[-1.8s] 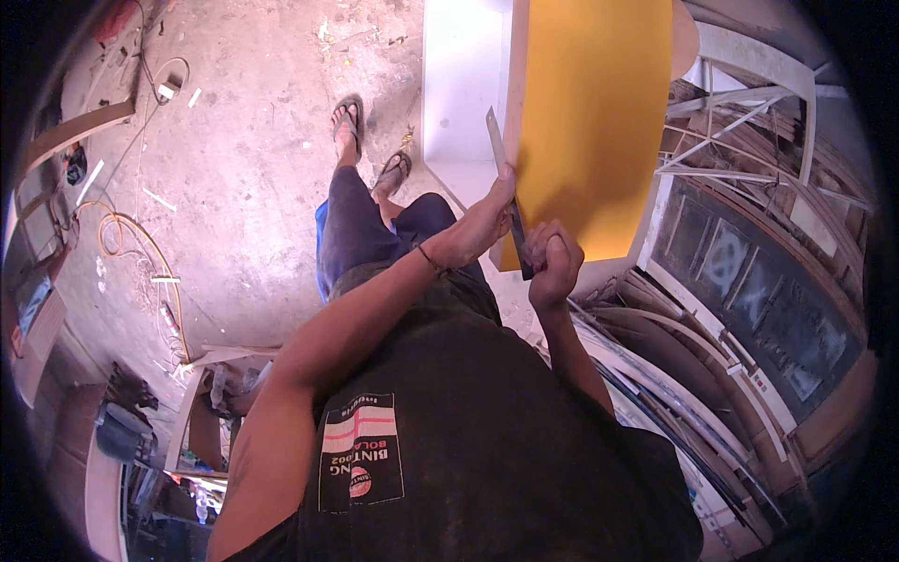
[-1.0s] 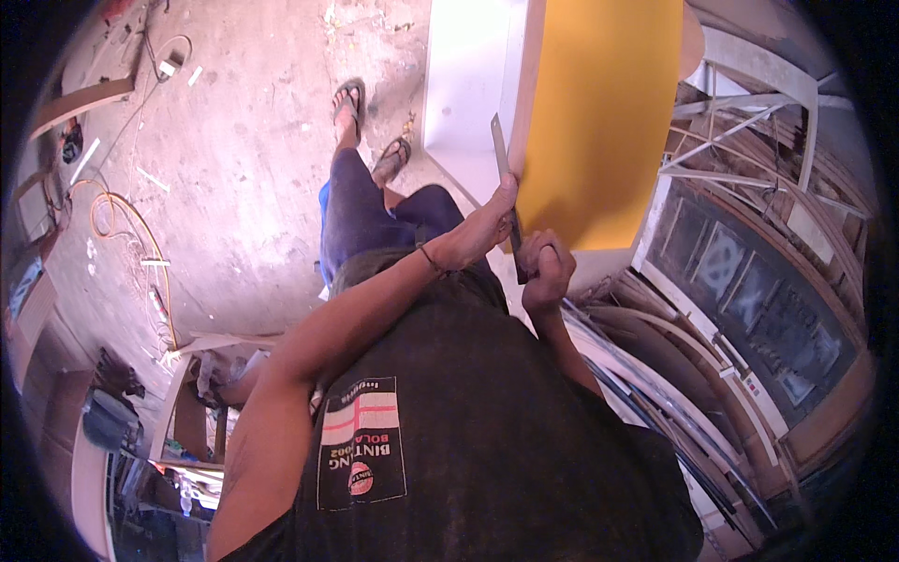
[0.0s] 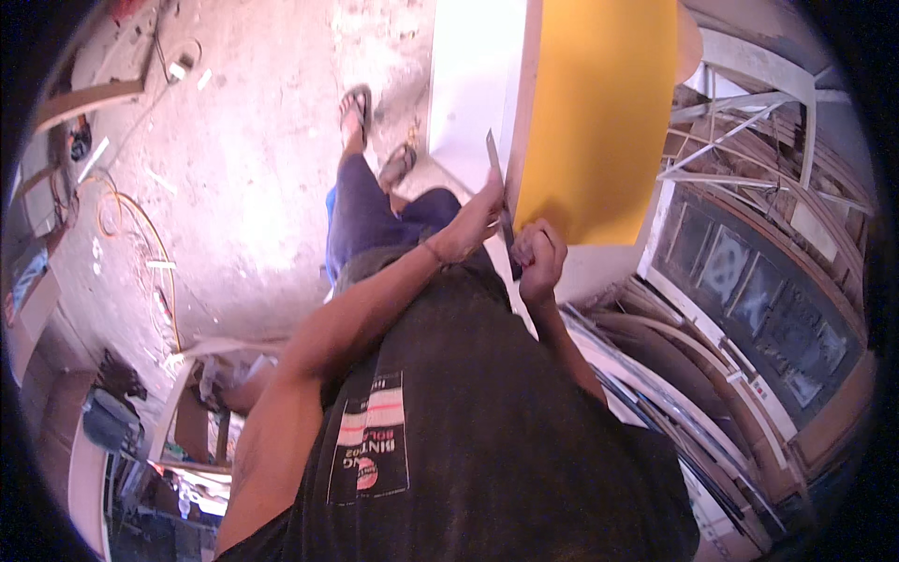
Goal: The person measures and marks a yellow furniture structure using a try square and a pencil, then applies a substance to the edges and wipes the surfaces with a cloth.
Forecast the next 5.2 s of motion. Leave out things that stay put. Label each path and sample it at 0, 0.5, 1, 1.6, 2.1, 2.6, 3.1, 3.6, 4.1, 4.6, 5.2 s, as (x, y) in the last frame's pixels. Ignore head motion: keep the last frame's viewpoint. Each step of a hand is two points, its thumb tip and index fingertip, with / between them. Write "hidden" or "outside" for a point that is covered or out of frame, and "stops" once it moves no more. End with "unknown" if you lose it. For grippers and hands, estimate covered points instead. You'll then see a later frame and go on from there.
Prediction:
metal try square with red handle: (504, 221) (633, 222) (581, 104) outside outside outside outside outside outside outside (651, 27)
left hand: (492, 166)/(519, 177) (531, 123)/(519, 148) (565, 88)/(579, 68) outside outside outside outside outside outside outside outside
right hand: (543, 227)/(535, 249) (698, 305)/(683, 309) (656, 135)/(653, 128) outside outside outside outside outside outside outside (734, 70)/(728, 67)

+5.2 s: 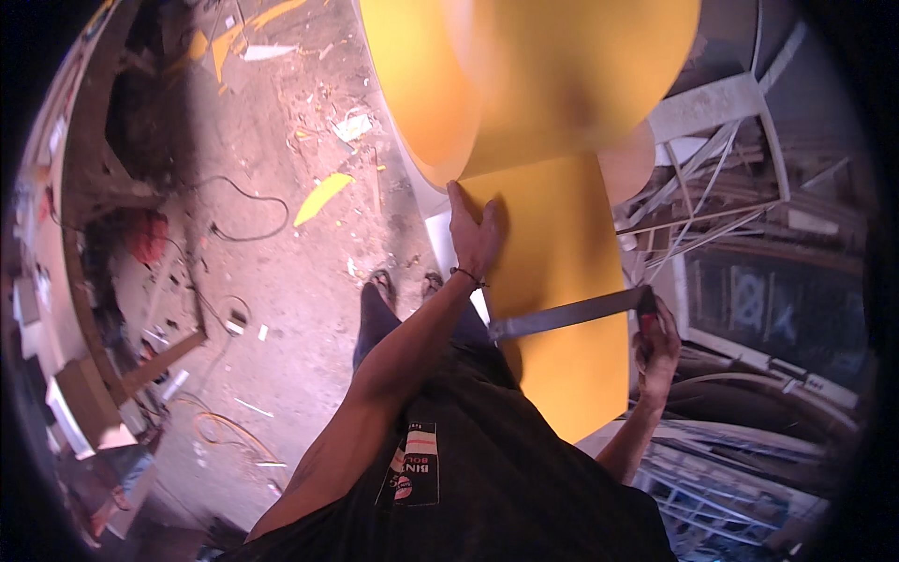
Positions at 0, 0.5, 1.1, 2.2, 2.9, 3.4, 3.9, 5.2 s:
metal try square with red handle: (583, 311) (617, 251) (617, 227) (601, 240) (602, 227) (627, 208) (699, 232) (49, 273)
left hand: (491, 203)/(449, 184) (481, 200)/(459, 180) (492, 221)/(453, 196) (491, 221)/(470, 202) (474, 197)/(451, 184) (496, 240)/(461, 216) (506, 312)/(515, 315) (65, 248)/(72, 257)
right hand: (656, 317)/(656, 298) (637, 310)/(635, 295) (643, 284)/(641, 266) (629, 297)/(624, 282) (626, 280)/(621, 260) (646, 274)/(642, 251) (693, 249)/(697, 212) (131, 82)/(134, 76)

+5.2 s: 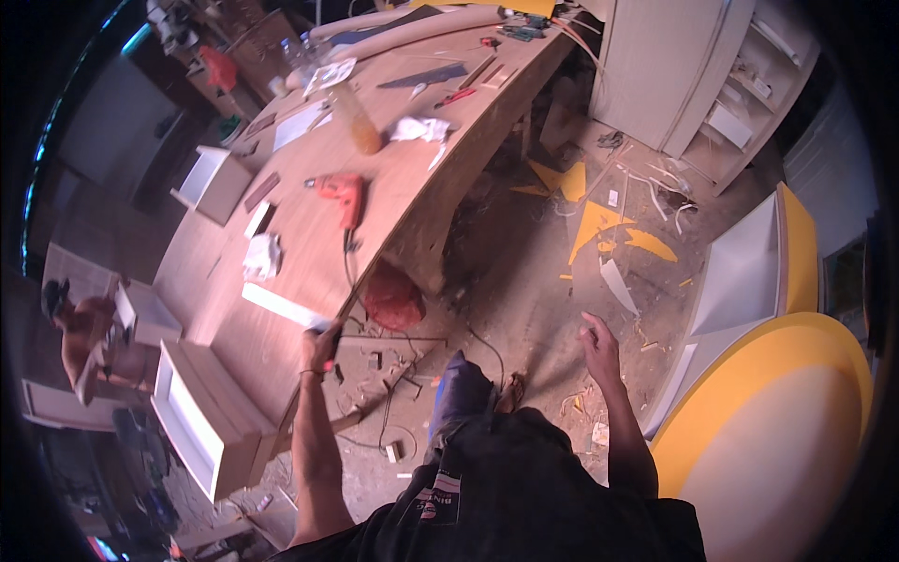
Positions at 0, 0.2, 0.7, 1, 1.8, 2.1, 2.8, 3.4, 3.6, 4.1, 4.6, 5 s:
metal try square with red handle: (292, 312) (287, 296) (286, 293) (286, 293) (286, 293) (286, 293) (286, 293) hidden hidden hidden hidden hidden
brown sanding block: (497, 76) (497, 76) (497, 76) (497, 76) (477, 74) (466, 138) (431, 345) outside outside outside outside outside
left hand: (338, 320)/(336, 330) (314, 306)/(298, 315) (307, 279)/(295, 288) (324, 290)/(321, 293) (626, 310)/(629, 306) (587, 362)/(586, 358) (621, 403)/(620, 392) (616, 519)/(620, 514) outside outside outside outside
right hand: (586, 330)/(588, 314) (596, 326)/(598, 324) (585, 302)/(590, 309) (540, 124)/(539, 105) (492, 113)/(469, 107) (486, 186)/(472, 183) (420, 363)/(439, 362) outside outside outside outside outside

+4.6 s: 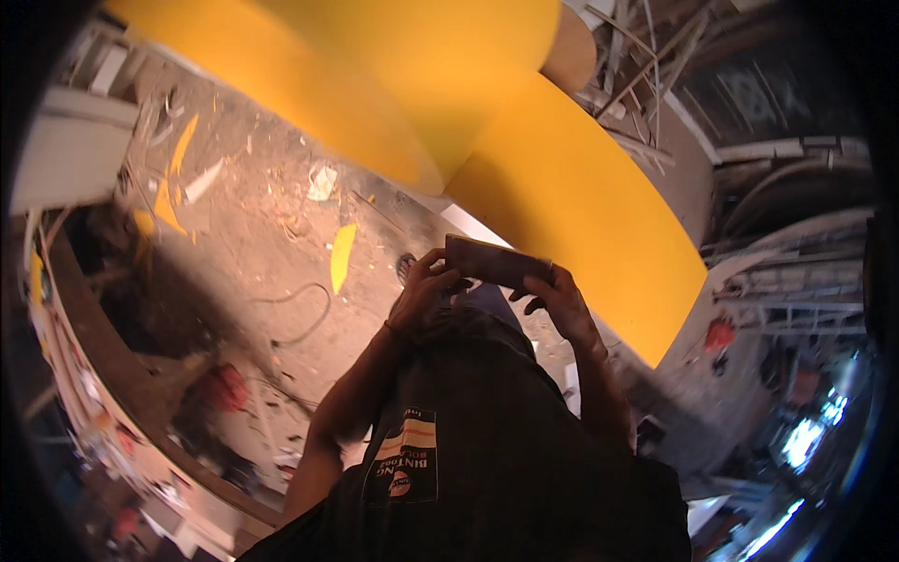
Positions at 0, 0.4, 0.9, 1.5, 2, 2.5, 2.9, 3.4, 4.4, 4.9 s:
brown sanding block: (499, 263) (465, 260) (454, 264) (492, 194) (471, 196) (468, 196) (470, 198) (476, 199) (468, 199) (466, 197)
left hand: (460, 268)/(461, 251) (434, 272)/(432, 257) (431, 274)/(423, 255) (475, 208)/(465, 200) (478, 202)/(453, 198) (476, 200)/(452, 196) (476, 202)/(457, 199) (485, 205)/(460, 202) (477, 205)/(465, 200) (471, 202)/(465, 196)
right hand: (528, 279)/(514, 266) (501, 256)/(494, 208) (451, 270)/(437, 242) (485, 195)/(488, 175) (462, 191)/(461, 172) (464, 190)/(462, 171) (465, 193)/(460, 171) (468, 196)/(473, 178) (465, 194)/(463, 169) (459, 195)/(459, 172)

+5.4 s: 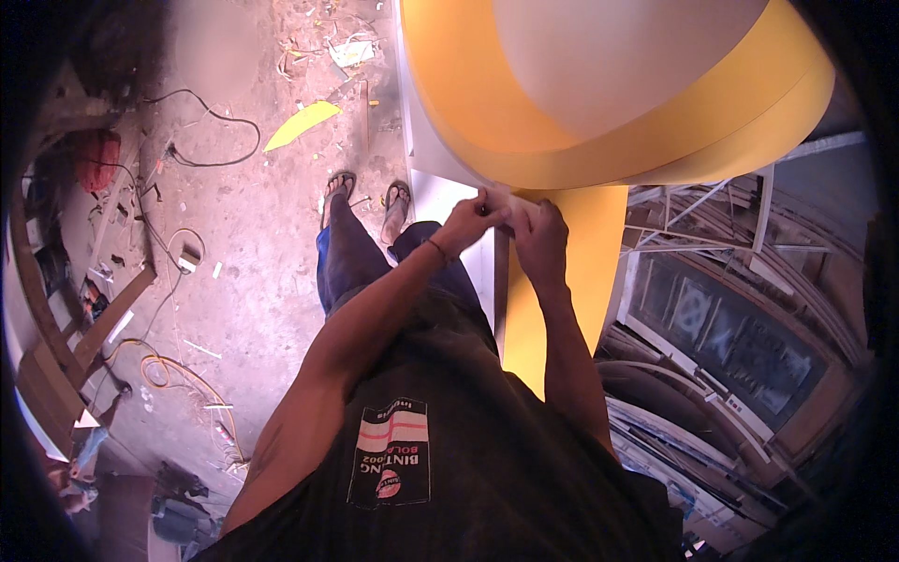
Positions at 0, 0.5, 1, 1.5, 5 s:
brown sanding block: (511, 208) (516, 267) (515, 243) (504, 335) (498, 286)
left hand: (508, 214)/(499, 204) (513, 263)/(498, 246) (512, 255)/(500, 241) (499, 344)/(481, 321) (812, 105)/(807, 88)
right hand: (520, 214)/(532, 208) (520, 249)/(533, 247) (522, 249)/(535, 250) (515, 349)/(524, 350) (509, 323)/(503, 322)

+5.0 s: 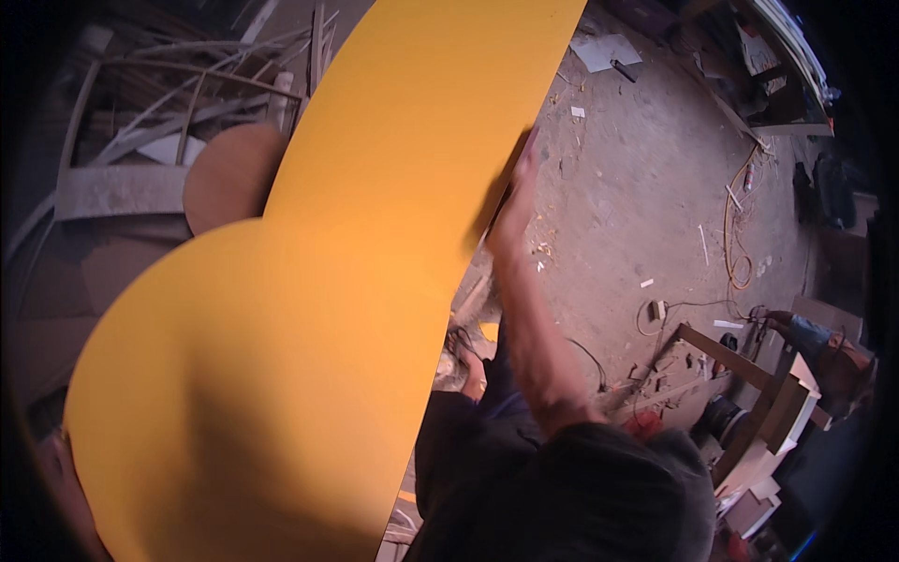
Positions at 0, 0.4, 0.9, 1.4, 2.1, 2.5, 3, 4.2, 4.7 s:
brown sanding block: (511, 183) (517, 180) (519, 148) (537, 108) (563, 31) (535, 90) (534, 128) outside (575, 20)
left hand: (59, 434)/(62, 431) (60, 433)/(73, 432) (322, 301)/(293, 206) (439, 288)/(426, 211) (433, 304)/(424, 214) (437, 296)/(425, 211) (436, 299)/(422, 214) (448, 308)/(410, 251) (445, 312)/(413, 248)
right hand: (537, 145)/(523, 121) (551, 139)/(538, 117) (534, 130)/(534, 116) (555, 82)/(546, 80) (565, 40)/(564, 36) (546, 88)/(543, 83) (542, 111)/(540, 96) outside (589, 3)/(584, 2)

